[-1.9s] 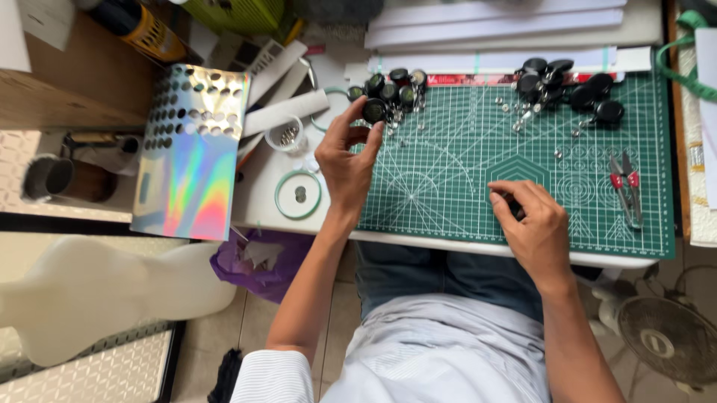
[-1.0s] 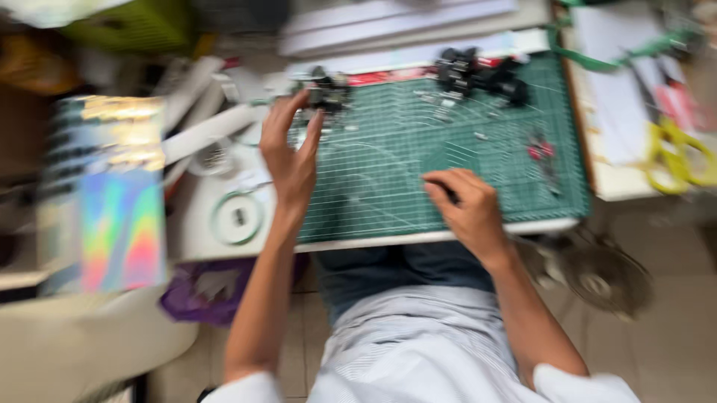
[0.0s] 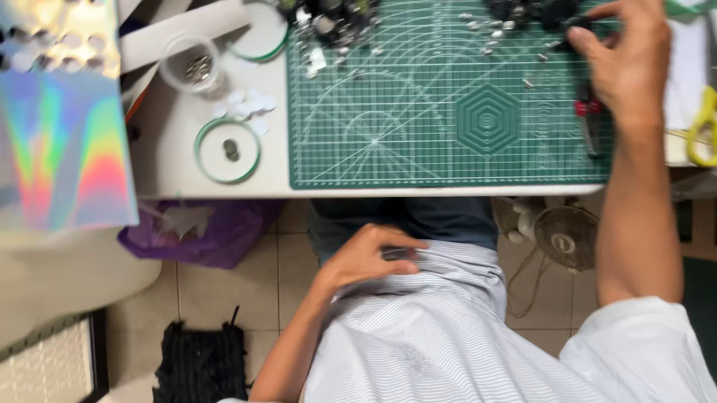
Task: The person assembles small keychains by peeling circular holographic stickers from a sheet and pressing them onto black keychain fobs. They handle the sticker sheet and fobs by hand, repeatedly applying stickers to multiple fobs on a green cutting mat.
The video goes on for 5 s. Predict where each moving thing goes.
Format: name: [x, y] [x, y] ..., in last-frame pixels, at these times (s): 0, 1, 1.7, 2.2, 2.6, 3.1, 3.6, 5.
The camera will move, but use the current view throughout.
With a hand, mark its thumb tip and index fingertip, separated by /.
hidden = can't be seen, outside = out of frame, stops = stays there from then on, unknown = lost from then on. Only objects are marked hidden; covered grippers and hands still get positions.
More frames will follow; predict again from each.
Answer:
plain black keychain fob: [578, 30] [436, 202] [426, 206] [421, 204] [419, 200] [426, 212] [415, 200] [416, 202]
left hand: [414, 276]/[422, 248] [431, 222]/[425, 189] [423, 222]/[418, 199] [416, 222]/[411, 199] [412, 217]/[405, 193] [424, 226]/[420, 207] [409, 217]/[402, 196] [410, 220]/[405, 197]
right hand: [578, 39]/[596, 22] [446, 184]/[442, 187] [426, 197]/[425, 187] [437, 211]/[429, 184] [446, 201]/[445, 179] [425, 207]/[425, 195] [450, 200]/[452, 174] [423, 202]/[419, 187]

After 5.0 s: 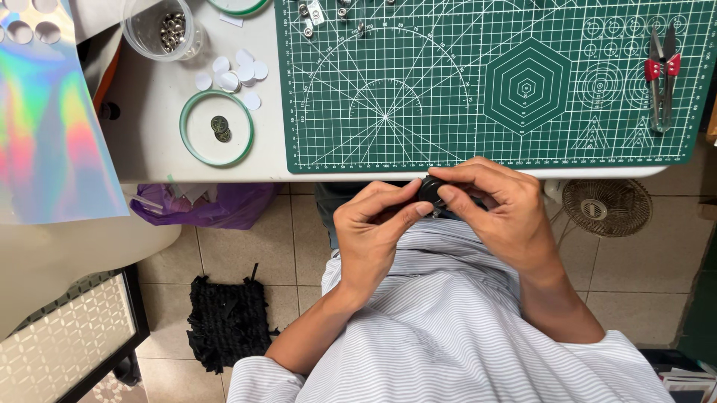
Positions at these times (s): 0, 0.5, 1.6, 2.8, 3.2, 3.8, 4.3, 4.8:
plain black keychain fob: [432, 190] [430, 187] [437, 195] [435, 148] stops
left hand: [425, 209]/[420, 182] [421, 204]/[416, 177] [422, 211]/[420, 187] [425, 156]/[420, 125] [426, 162]/[422, 130] stops
right hand: [441, 189]/[437, 171] [457, 175]/[456, 151] [445, 213]/[451, 179] [443, 189]/[456, 160] [445, 190]/[460, 163] stops

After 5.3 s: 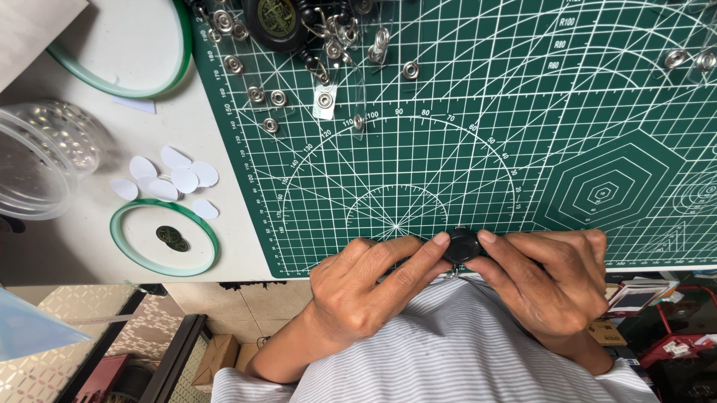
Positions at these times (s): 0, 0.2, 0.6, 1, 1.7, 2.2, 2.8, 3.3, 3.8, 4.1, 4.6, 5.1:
holographic sticker sheet: [27, 327] [27, 327] [27, 327] [27, 327] [27, 327] [27, 327] outside outside outside outside [184, 350] outside
left hand: [448, 265]/[446, 240] [448, 264]/[446, 241] [450, 266]/[442, 238] [428, 252]/[425, 227] [387, 312]/[379, 292] outside outside outside outside outside outside outside
right hand: [465, 262]/[488, 240] [466, 264]/[488, 239] [463, 265]/[488, 237] [480, 266]/[499, 220] [538, 204]/[534, 190] [636, 188]/[592, 177] [661, 213]/[657, 147] [354, 402]/[351, 385] outside/[88, 360] outside/[106, 348] outside outside

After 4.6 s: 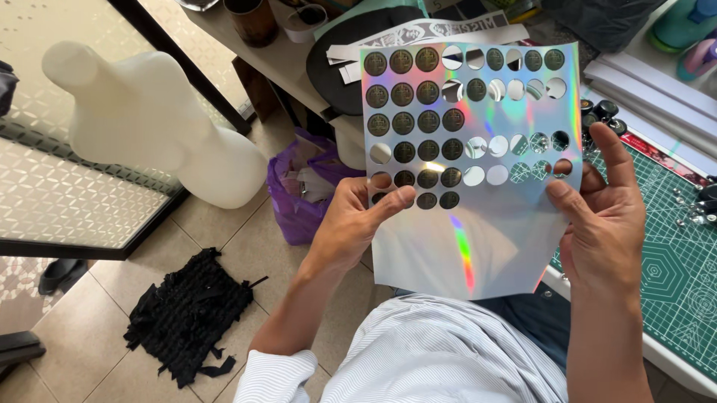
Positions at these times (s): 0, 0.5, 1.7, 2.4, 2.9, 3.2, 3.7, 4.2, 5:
holographic sticker sheet: [470, 168] [443, 169] [449, 195] [447, 190] [447, 191] [443, 191] [437, 192] [432, 191] [464, 182]
left hand: [409, 195]/[416, 196] [415, 201]/[419, 203] [435, 221]/[439, 206] [441, 219]/[444, 208] [443, 218]/[443, 208] [440, 213]/[440, 207] [431, 215]/[438, 209] [431, 216]/[437, 217] [454, 241]/[456, 237]
right hand: [550, 185]/[594, 130] [539, 186]/[576, 153] [460, 216]/[466, 191] [453, 220]/[461, 192] [457, 220]/[466, 192] [452, 221]/[462, 192] [449, 216]/[464, 184] [450, 226]/[464, 192] [466, 245]/[496, 212]

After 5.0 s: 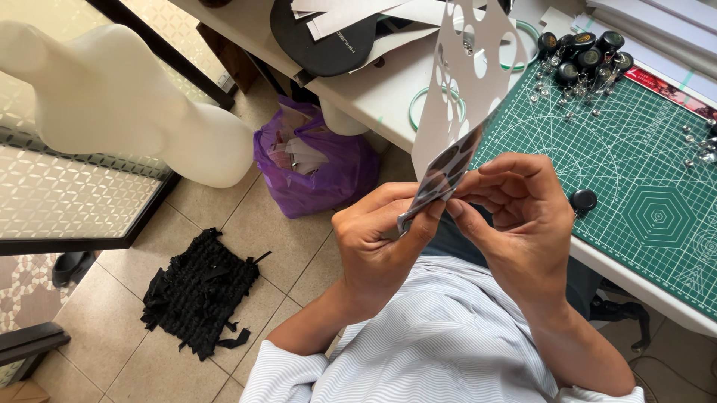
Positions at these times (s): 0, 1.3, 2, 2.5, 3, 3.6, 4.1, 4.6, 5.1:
holographic sticker sheet: [450, 140] [451, 132] [452, 138] [428, 154] [425, 157] [419, 156] [421, 155] [430, 158] [444, 165]
left hand: [439, 206]/[442, 200] [450, 204]/[452, 190] [451, 200]/[451, 194] [438, 195]/[436, 188] [428, 193]/[434, 191] [434, 195]/[435, 185] [439, 197]/[440, 187] [426, 184]/[432, 176] [420, 188]/[434, 180]
right hand: [454, 208]/[484, 170] [457, 196]/[496, 167] [463, 194]/[500, 167] [467, 193]/[478, 174] [451, 196]/[457, 175] [451, 201]/[456, 175] [453, 202]/[454, 180] [462, 188]/[476, 159] [502, 154]/[528, 85]

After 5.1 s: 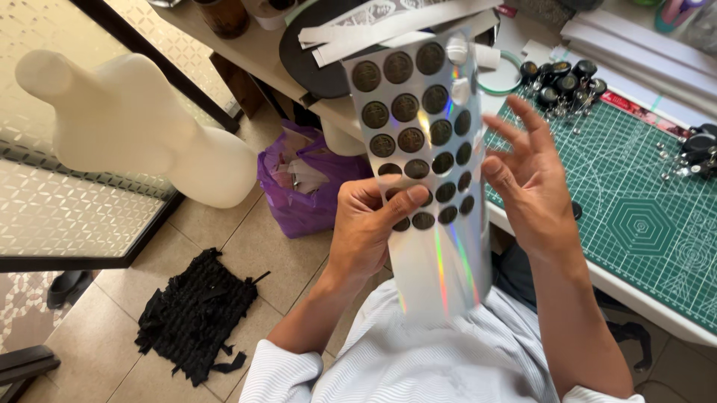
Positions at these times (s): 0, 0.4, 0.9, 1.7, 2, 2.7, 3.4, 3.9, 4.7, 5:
holographic sticker sheet: [437, 174] [440, 167] [440, 171] [445, 182] [444, 184] [438, 195] [435, 197] [432, 198] [427, 206] [421, 213]
left hand: [416, 195]/[428, 188] [429, 198]/[430, 196] [432, 200]/[438, 190] [433, 200]/[442, 196] [433, 202]/[441, 193] [432, 206]/[438, 196] [432, 210]/[441, 198] [433, 211]/[441, 198] [436, 215]/[442, 202] [437, 218]/[438, 202]
right hand: [489, 164]/[510, 105] [451, 201]/[478, 164] [449, 198]/[460, 182] [453, 198]/[461, 186] [452, 202]/[459, 187] [451, 209]/[453, 194] [451, 213]/[448, 200] [449, 213]/[446, 200] [458, 213]/[455, 202] [457, 208]/[451, 205]

